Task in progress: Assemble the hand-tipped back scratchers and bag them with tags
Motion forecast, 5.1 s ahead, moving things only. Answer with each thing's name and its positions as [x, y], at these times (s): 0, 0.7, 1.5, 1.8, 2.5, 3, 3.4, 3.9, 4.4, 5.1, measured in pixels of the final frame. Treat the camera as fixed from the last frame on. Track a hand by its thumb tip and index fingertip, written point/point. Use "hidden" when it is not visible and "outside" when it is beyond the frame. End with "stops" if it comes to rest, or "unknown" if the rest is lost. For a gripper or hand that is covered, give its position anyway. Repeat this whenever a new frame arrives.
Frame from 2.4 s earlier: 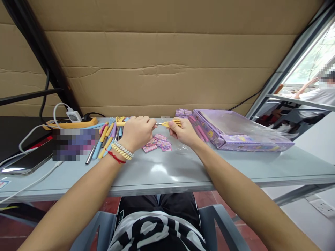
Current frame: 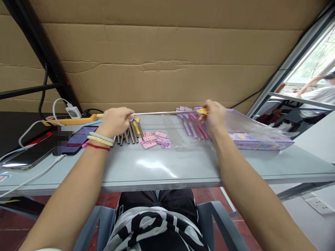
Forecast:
yellow telescopic back scratcher: [153, 113] [151, 126] [157, 107] [158, 108] [149, 118] [151, 124] [152, 125] [152, 126] [152, 126] [155, 126]
left hand: [127, 115]/[130, 115] [156, 128]/[153, 130] [111, 106]/[113, 109] [111, 109]/[113, 110] [149, 120]/[146, 122] [159, 125]/[156, 126] [158, 126]/[156, 127] stops
right hand: [210, 102]/[207, 106] [165, 121]/[169, 124] [226, 102]/[224, 106] [228, 99]/[230, 104] [172, 115]/[175, 117] [164, 121]/[169, 123] [164, 123]/[168, 124] [165, 124]/[168, 125] [166, 124]/[168, 125] [175, 118]/[172, 120]

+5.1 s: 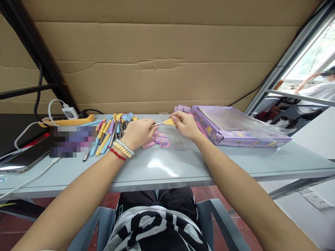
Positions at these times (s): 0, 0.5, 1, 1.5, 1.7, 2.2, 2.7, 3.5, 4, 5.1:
yellow telescopic back scratcher: [153, 125] [165, 120] [171, 119] [177, 115] [189, 109] [182, 127] [182, 130] [180, 130] [182, 119] [176, 117]
clear plastic sleeve bag: [173, 132] [173, 132] [173, 132] [173, 132] [173, 132] [173, 132] [173, 132] [169, 127] [164, 116] [120, 98]
left hand: [156, 127]/[153, 127] [155, 126]/[147, 130] [159, 126]/[150, 132] [162, 131]/[154, 136] [159, 133]/[153, 139] [157, 137]/[153, 139] [157, 138]/[153, 140] [156, 137]/[153, 141] [157, 131]/[152, 135] [138, 111]/[138, 117]
right hand: [172, 117]/[170, 120] [179, 109]/[178, 113] [170, 117]/[170, 117] [172, 114]/[170, 120] [188, 97]/[185, 112] [178, 133]/[182, 136] [173, 141]/[183, 138] [175, 138]/[180, 137] [174, 122]/[178, 125] [175, 119]/[175, 123]

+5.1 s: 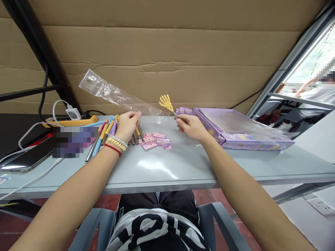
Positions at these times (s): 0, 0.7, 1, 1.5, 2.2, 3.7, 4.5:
yellow telescopic back scratcher: [178, 119] [181, 123] [180, 123] [179, 121] [170, 121] [151, 121] [145, 117]
clear plastic sleeve bag: [125, 100] [113, 95] [113, 94] [117, 101] [130, 101] [117, 103] [128, 109]
left hand: [141, 113]/[140, 119] [137, 110]/[137, 115] [138, 111]/[137, 117] [140, 110]/[138, 116] [148, 114]/[144, 122] [155, 115]/[151, 117] [146, 111]/[146, 114]
right hand: [177, 121]/[177, 125] [181, 126]/[182, 128] [180, 125]/[181, 128] [179, 124]/[179, 127] [175, 129]/[175, 128] [162, 134]/[165, 113] [168, 132]/[168, 126]

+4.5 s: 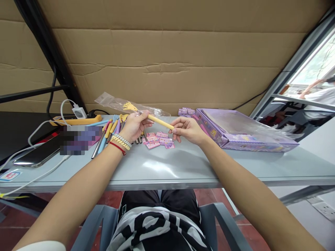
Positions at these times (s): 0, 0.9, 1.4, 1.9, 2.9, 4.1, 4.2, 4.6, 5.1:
yellow telescopic back scratcher: [149, 116] [151, 115] [146, 115] [154, 114] [155, 114] [160, 120] [159, 119] stops
clear plastic sleeve bag: [133, 109] [147, 110] [144, 113] [151, 107] [152, 108] [158, 115] [158, 114] [158, 113] [160, 116]
left hand: [150, 111]/[150, 114] [168, 129]/[163, 130] [161, 124]/[157, 123] [169, 132]/[162, 128] [169, 138]/[163, 126] [168, 137]/[167, 130] [166, 138]/[168, 129] [168, 138]/[166, 130] [169, 135]/[164, 128]
right hand: [171, 131]/[171, 126] [164, 140]/[163, 119] [164, 140]/[160, 132] [162, 139]/[165, 140] [162, 133]/[171, 135] [161, 136]/[169, 141] [160, 137]/[171, 141] [160, 143]/[172, 143] [166, 136]/[175, 139]

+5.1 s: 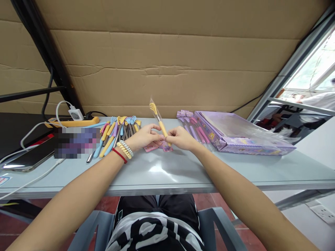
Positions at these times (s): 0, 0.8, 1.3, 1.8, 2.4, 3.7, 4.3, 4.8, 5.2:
yellow telescopic back scratcher: [160, 121] [174, 119] [173, 122] [172, 121] [165, 117] [143, 107] [146, 101] [148, 103] [156, 110]
clear plastic sleeve bag: [159, 119] [172, 116] [171, 118] [170, 117] [164, 110] [145, 99] [148, 91] [151, 92] [161, 99]
pink printed paper tag: hidden hidden hidden hidden hidden hidden hidden [155, 141] [168, 122]
left hand: [167, 138]/[162, 131] [189, 173]/[193, 156] unknown
right hand: [164, 139]/[173, 142] [176, 134]/[181, 139] [175, 135]/[180, 139] [174, 134]/[180, 139] [164, 138]/[171, 139] [160, 137]/[166, 138] [152, 143]/[149, 137] [151, 139]/[152, 139] [170, 121]/[172, 124]

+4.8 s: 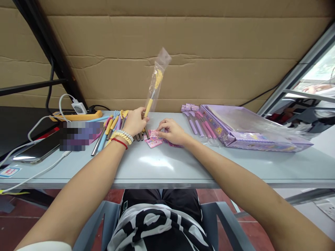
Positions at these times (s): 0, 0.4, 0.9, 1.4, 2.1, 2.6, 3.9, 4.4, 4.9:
yellow telescopic back scratcher: [152, 96] [160, 103] [167, 111] [169, 113] [172, 116] [171, 116] [171, 110] [173, 108] [171, 111]
clear plastic sleeve bag: [155, 84] [166, 91] [175, 102] [179, 104] [182, 110] [183, 108] [181, 107] [182, 106] [179, 109]
pink printed paper tag: [159, 135] [173, 116] [194, 103] [198, 97] [209, 93] [214, 92] [216, 95] [212, 96] [213, 99]
left hand: [148, 119]/[148, 111] [153, 124]/[155, 118] [154, 127]/[157, 123] [152, 126]/[157, 124] [152, 128]/[158, 125] [152, 129]/[158, 126] [157, 119]/[153, 115] stops
right hand: [155, 134]/[156, 133] [175, 115]/[176, 118] [195, 101]/[196, 106] [199, 100]/[199, 104] [211, 96]/[213, 99] [219, 94]/[220, 97] [220, 92]/[221, 95] [216, 93]/[219, 97] [218, 95]/[218, 91]

